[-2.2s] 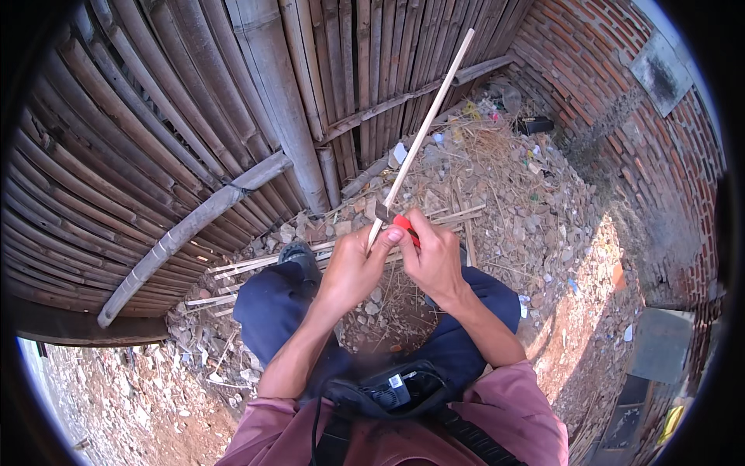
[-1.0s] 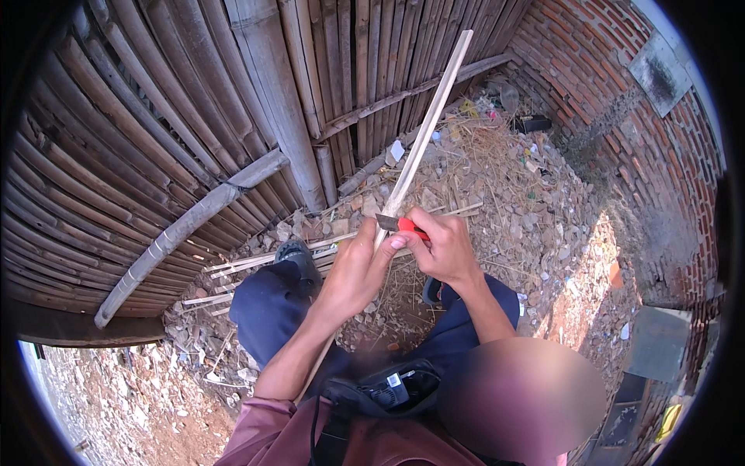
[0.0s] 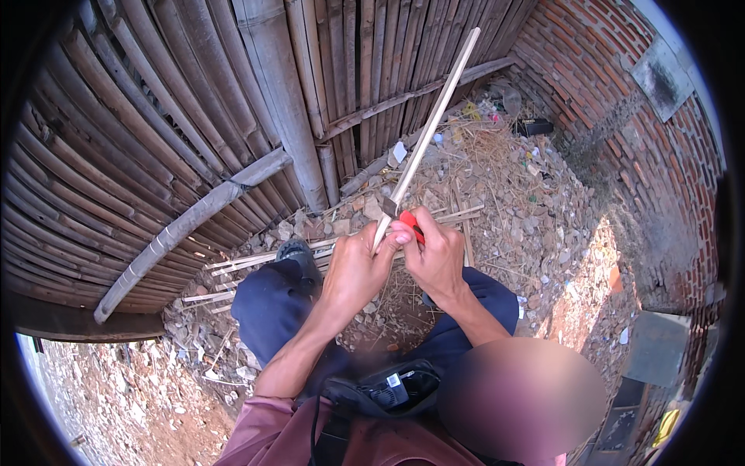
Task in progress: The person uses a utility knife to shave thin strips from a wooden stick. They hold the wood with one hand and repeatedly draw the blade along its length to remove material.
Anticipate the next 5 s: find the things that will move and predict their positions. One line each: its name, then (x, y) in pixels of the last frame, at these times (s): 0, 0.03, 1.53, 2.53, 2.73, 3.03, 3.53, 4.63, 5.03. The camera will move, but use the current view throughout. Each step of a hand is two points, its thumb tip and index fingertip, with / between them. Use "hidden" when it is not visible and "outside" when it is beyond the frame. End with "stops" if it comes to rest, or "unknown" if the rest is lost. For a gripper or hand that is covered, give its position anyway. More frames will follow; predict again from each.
long pale wooden stick: (396, 198) (396, 198) (395, 208) (394, 233) (376, 224) (384, 225) (402, 218) (395, 236) (396, 249)
red utility knife: (410, 221) (410, 221) (412, 225) (547, 164) (487, 189) (423, 228) (422, 230) (444, 184) (500, 196)
left hand: (405, 233)/(384, 240) (405, 233)/(384, 241) (418, 265)/(397, 249) (411, 270)/(380, 271) (394, 252)/(374, 253) (401, 256)/(381, 252) (405, 253)/(391, 255) (396, 261)/(383, 269) (402, 265)/(386, 275)
right hand: (396, 225)/(407, 223) (395, 225)/(407, 224) (395, 235)/(413, 229) (541, 153)/(525, 166) (486, 184)/(475, 188) (410, 232)/(418, 223) (408, 239)/(420, 230) (439, 183)/(445, 188) (500, 172)/(490, 185)

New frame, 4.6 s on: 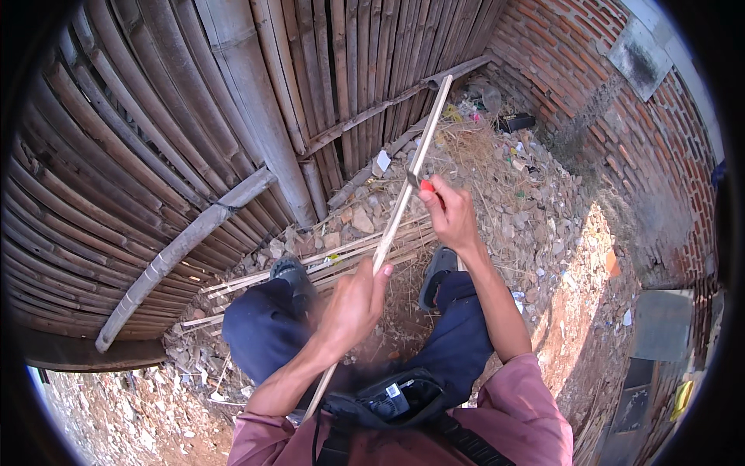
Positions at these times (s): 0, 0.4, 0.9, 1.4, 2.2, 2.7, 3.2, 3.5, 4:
long pale wooden stick: (384, 245) (387, 257) (394, 235) (388, 226) (379, 216) (392, 232) (396, 238) (399, 237) (391, 219)
red utility knife: (430, 189) (488, 196) (440, 184) (436, 195) (398, 227) (444, 195) (471, 164) (454, 207) (414, 228)
left hand: (388, 269)/(376, 278) (393, 273)/(379, 284) (378, 249)/(392, 277) (374, 241)/(395, 264) (375, 254)/(367, 257) (379, 252)/(387, 257) (392, 271)/(388, 272) (394, 269)/(392, 268) (382, 259)/(378, 253)
right hand: (424, 189)/(431, 193) (486, 172)/(477, 186) (424, 180)/(406, 180) (425, 201)/(425, 197) (403, 218)/(410, 211) (437, 198)/(440, 199) (466, 168)/(467, 173) (444, 209)/(450, 209) (401, 237)/(414, 226)

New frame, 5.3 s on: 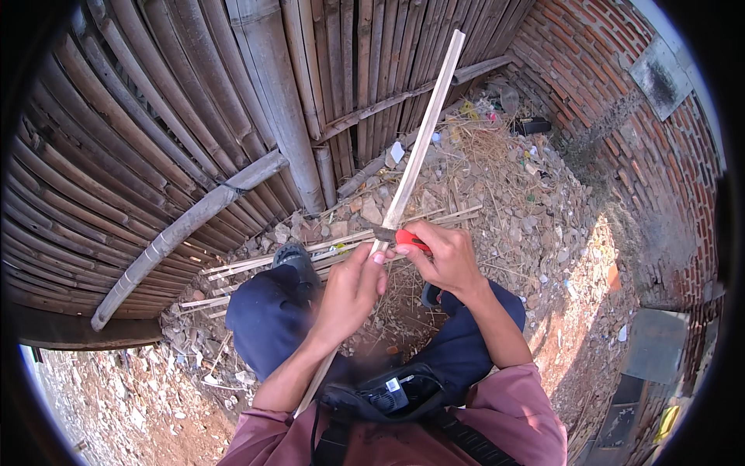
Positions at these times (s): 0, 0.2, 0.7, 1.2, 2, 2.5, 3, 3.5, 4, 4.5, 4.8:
long pale wooden stick: (390, 221) (386, 222) (366, 231) (386, 225) (397, 224) (396, 223) (386, 237) (400, 232) (392, 250) (365, 272) (368, 271)
red utility knife: (409, 239) (403, 238) (532, 170) (404, 241) (415, 237) (413, 236) (500, 178) (432, 213) (449, 194) (443, 178) (450, 173)
left hand: (382, 258)/(387, 259) (376, 256)/(377, 253) (363, 249)/(365, 252) (380, 257)/(378, 248) (381, 258)/(390, 242) (382, 260)/(379, 239) (377, 258)/(389, 243) (387, 268)/(388, 243) (375, 289)/(374, 264) (345, 322)/(349, 305) (341, 319)/(345, 299)
right hand: (398, 247)/(407, 235) (396, 247)/(407, 234) (518, 168)/(515, 169) (396, 248)/(405, 236) (408, 243)/(416, 232) (405, 244)/(415, 234) (489, 181)/(489, 182) (420, 221)/(430, 213) (442, 192)/(451, 188) (434, 179)/(441, 176) (441, 175)/(443, 175)

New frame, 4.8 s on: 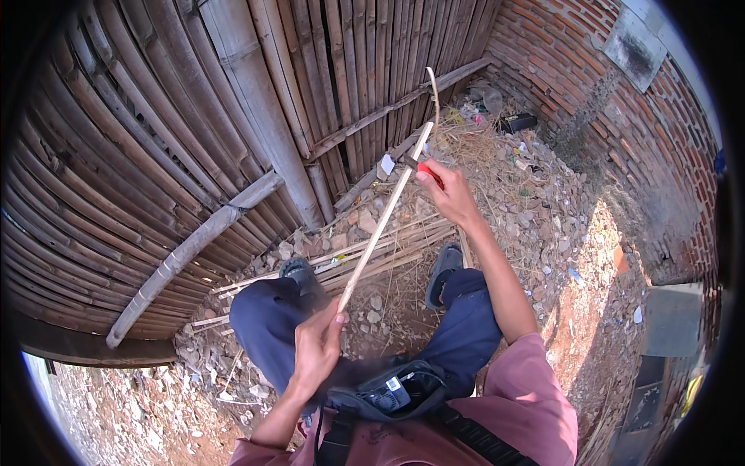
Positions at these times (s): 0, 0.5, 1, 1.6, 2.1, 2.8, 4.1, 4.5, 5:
long pale wooden stick: (360, 268) (372, 277) (348, 270) (388, 260) (387, 247) (382, 244) (359, 240) stops
red utility knife: (426, 171) (478, 127) (440, 172) (452, 174) (441, 194) (451, 192) (376, 263) stops
left hand: (338, 315)/(341, 296) (336, 340)/(336, 323) (329, 310)/(348, 311) (380, 294)/(377, 288) (370, 269)/(390, 291) (359, 262)/(381, 294) (367, 268)/(361, 252) (364, 265)/(361, 259) (363, 267)/(364, 252)
right hand: (417, 174)/(421, 175) (478, 131)/(473, 145) (434, 175)/(427, 177) (439, 159)/(421, 158) (420, 196)/(404, 190) (428, 195)/(425, 195) (370, 273)/(371, 256) stops

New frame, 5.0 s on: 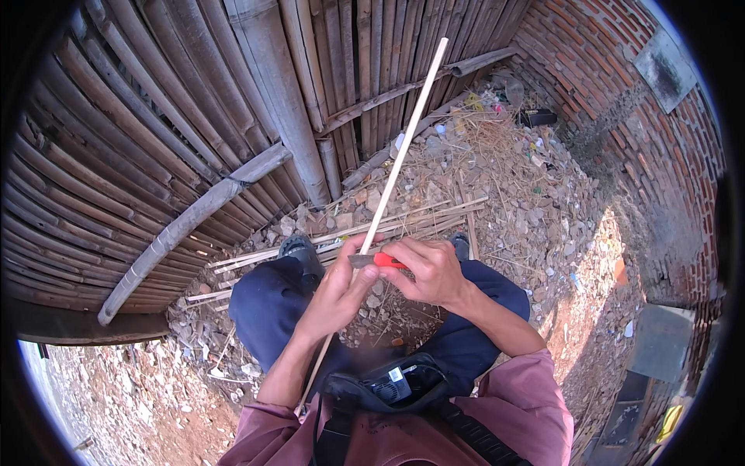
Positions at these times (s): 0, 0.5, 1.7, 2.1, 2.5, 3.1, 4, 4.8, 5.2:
left hand: (376, 264)/(377, 244) (373, 258)/(373, 242) (373, 256)/(376, 248) (373, 255)/(373, 254) (371, 255)/(369, 262) (365, 254)/(381, 247) (366, 253)/(379, 246) (360, 250)/(366, 251) (359, 249)/(366, 254)

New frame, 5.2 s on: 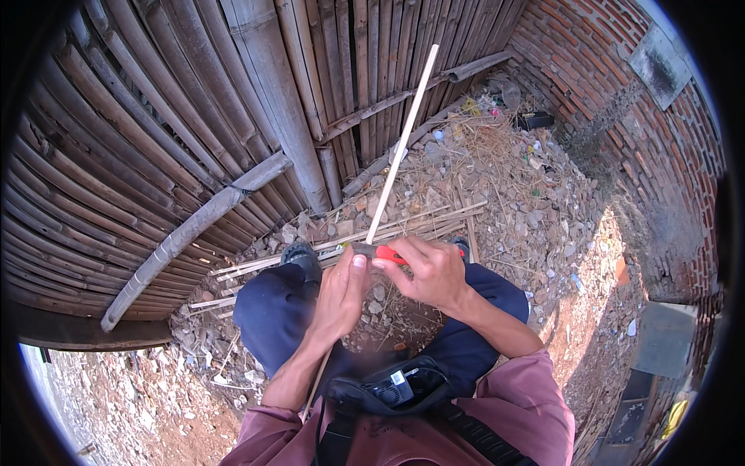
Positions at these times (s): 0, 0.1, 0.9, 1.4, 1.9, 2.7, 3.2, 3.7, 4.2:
red utility knife: (389, 254) (389, 253) (387, 257) (386, 255) (387, 253) (415, 232) (388, 254) stops
left hand: (359, 254)/(366, 259) (360, 254)/(366, 262) (361, 255)/(369, 259) (357, 252)/(366, 266) (357, 251)/(367, 270) (374, 262)/(371, 262) (377, 264)/(376, 270) (371, 261)/(367, 261) (369, 257)/(363, 260)
right hand: (377, 265)/(392, 252) (378, 264)/(392, 252) (375, 266)/(389, 255) (374, 264)/(389, 254) (376, 261)/(389, 251) (405, 236)/(413, 228) (381, 263)/(389, 252) stops

